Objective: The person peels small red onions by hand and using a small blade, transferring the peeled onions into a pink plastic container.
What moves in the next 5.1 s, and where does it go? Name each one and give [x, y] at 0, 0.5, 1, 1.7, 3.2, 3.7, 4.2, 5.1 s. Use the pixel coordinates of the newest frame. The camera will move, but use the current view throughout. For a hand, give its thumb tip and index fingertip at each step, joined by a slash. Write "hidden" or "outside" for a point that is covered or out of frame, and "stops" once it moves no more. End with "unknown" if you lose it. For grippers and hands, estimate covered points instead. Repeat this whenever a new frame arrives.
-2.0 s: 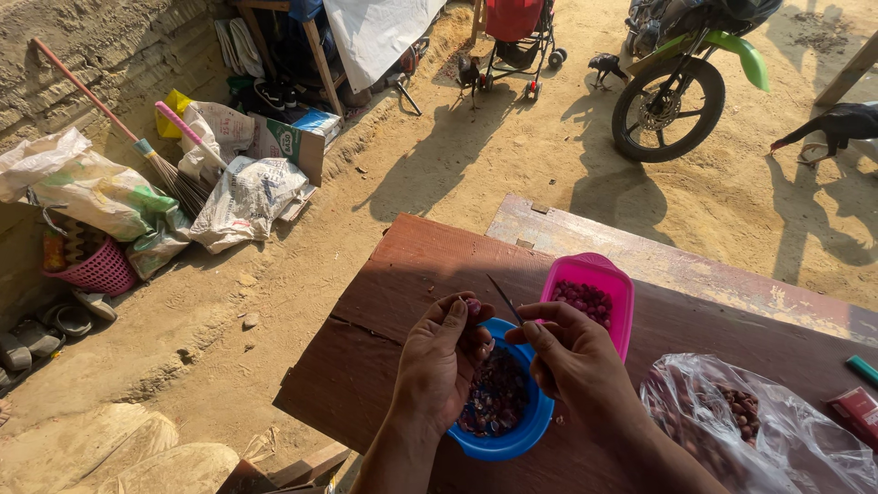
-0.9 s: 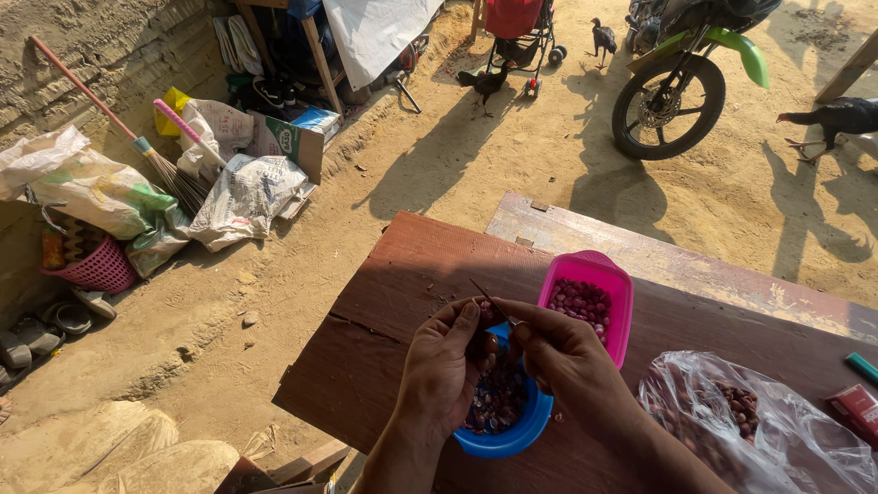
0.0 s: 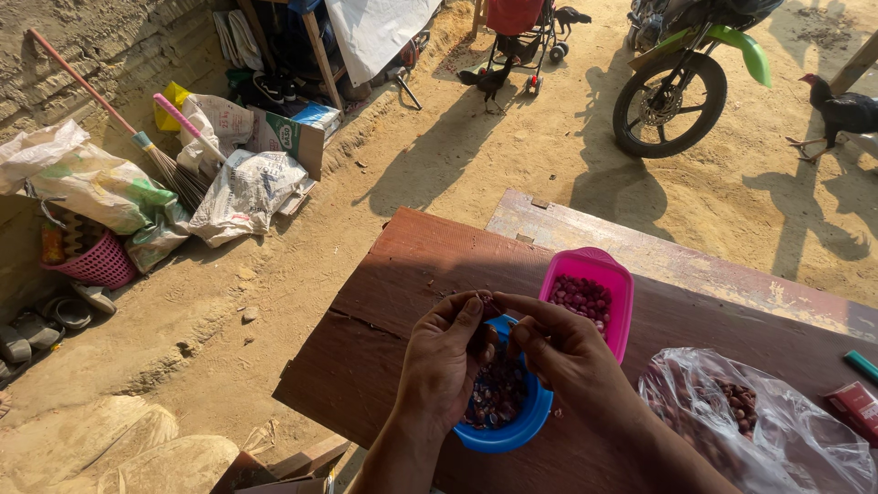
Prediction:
small red onion: [484, 301] [485, 300] [487, 308] [486, 312] [463, 304] [472, 310] [492, 325] [489, 318]
left hand: [472, 300]/[490, 301] [475, 301]/[489, 299] [479, 308]/[486, 299] [481, 308]/[485, 298] [450, 303]/[459, 300] [463, 313]/[468, 304] [474, 319]/[480, 310] [480, 322]/[483, 311]
right hand: [518, 331]/[498, 298] [518, 326]/[494, 305] [523, 323]/[499, 304] [522, 327]/[495, 303] [535, 331]/[511, 326] [529, 335]/[517, 320] [517, 332]/[494, 308] [521, 331]/[498, 305]

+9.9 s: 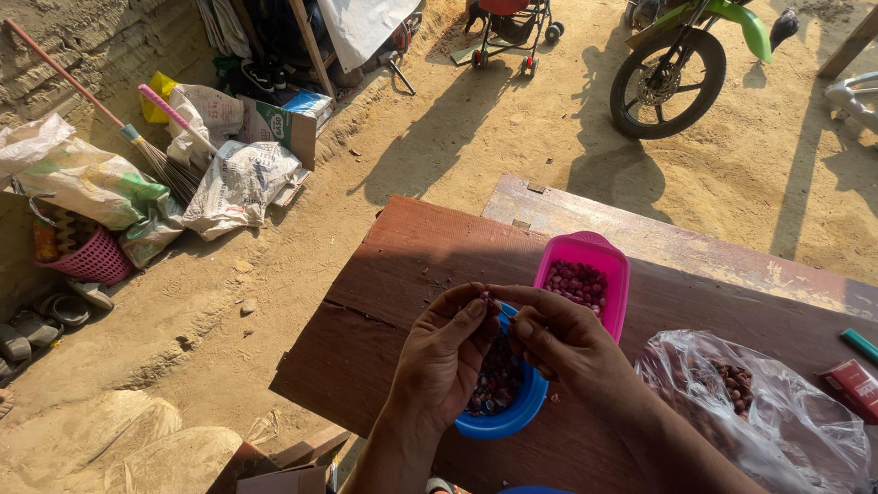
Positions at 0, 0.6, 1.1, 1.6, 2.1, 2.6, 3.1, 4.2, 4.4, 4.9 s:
small knife: [505, 307] [497, 294] [497, 294] [494, 301] [503, 305] [500, 299] [505, 307] [511, 305] [508, 289] [496, 301]
right hand: [520, 322]/[494, 288] [525, 314]/[496, 289] [527, 316]/[498, 290] [519, 323]/[496, 300] [529, 322]/[507, 286] [526, 319]/[498, 289] [526, 323]/[501, 293] [525, 320]/[500, 297] [534, 309]/[510, 288] [518, 326]/[493, 289]

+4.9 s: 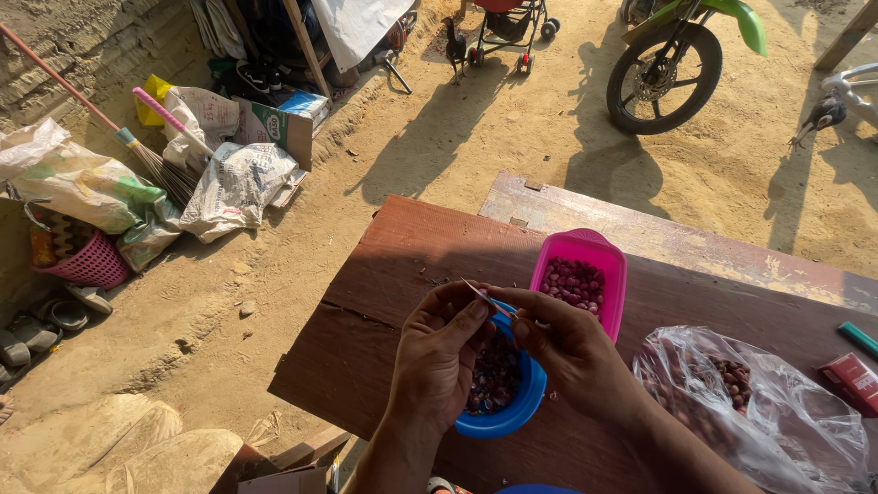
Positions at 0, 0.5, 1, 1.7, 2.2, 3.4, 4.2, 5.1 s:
small knife: [490, 301] [487, 300] [485, 297] [499, 284] [489, 300] [501, 304] [495, 289] [503, 282]
small red onion: [484, 299] [483, 302] [485, 304] [476, 297] [481, 303] [486, 301] [475, 305] [465, 305]
left hand: [477, 304]/[474, 288] [478, 303]/[474, 292] [484, 307]/[479, 291] [464, 306]/[470, 288] [472, 306]/[470, 288] [474, 308]/[480, 289] [455, 298]/[482, 298] [443, 298]/[477, 303]
right hand: [512, 325]/[486, 288] [510, 325]/[487, 291] [509, 323]/[489, 295] [526, 317]/[512, 291] [516, 325]/[496, 287] [517, 316]/[493, 299] [521, 311]/[499, 295] [529, 306]/[509, 290]

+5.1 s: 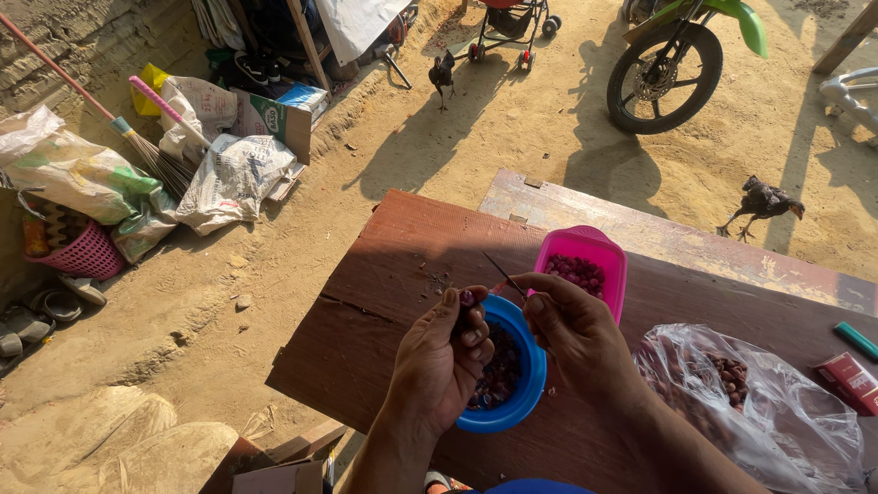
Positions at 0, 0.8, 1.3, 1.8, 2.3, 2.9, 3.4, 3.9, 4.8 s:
small knife: [506, 276] hidden hidden [602, 328] [503, 310] [478, 310] [476, 298] [497, 282] [489, 294]
small red onion: hidden hidden hidden [566, 310] [500, 314] [476, 317] [476, 312] [473, 309] [488, 302]
left hand: [446, 290]/[480, 296] [460, 331]/[465, 338] [552, 304]/[562, 284] [560, 311]/[569, 295] [501, 307]/[505, 303] [475, 314]/[481, 311] [478, 309]/[480, 311] [471, 307]/[478, 285] [488, 301]/[488, 299]
right hand: [532, 300]/[513, 284] [529, 314]/[519, 303] [621, 326]/[628, 304] [607, 335]/[599, 308] [529, 334]/[511, 302] [507, 335]/[484, 308] [501, 326]/[483, 302] [521, 306]/[502, 289] [514, 320]/[494, 292]

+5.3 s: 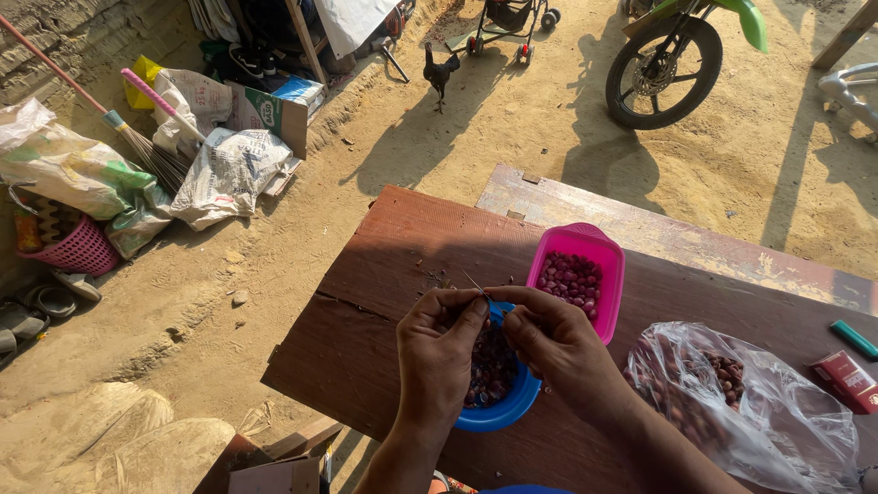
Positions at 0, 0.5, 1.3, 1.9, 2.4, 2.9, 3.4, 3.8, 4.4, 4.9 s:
left hand: [482, 301]/[484, 300] [483, 302]/[485, 297] [485, 295]/[492, 288] [462, 295]/[469, 286] [468, 299]/[480, 297] [467, 294]/[485, 299] [470, 292]/[483, 296] [476, 296]/[485, 295] [482, 299]/[493, 294] [477, 297]/[486, 287]

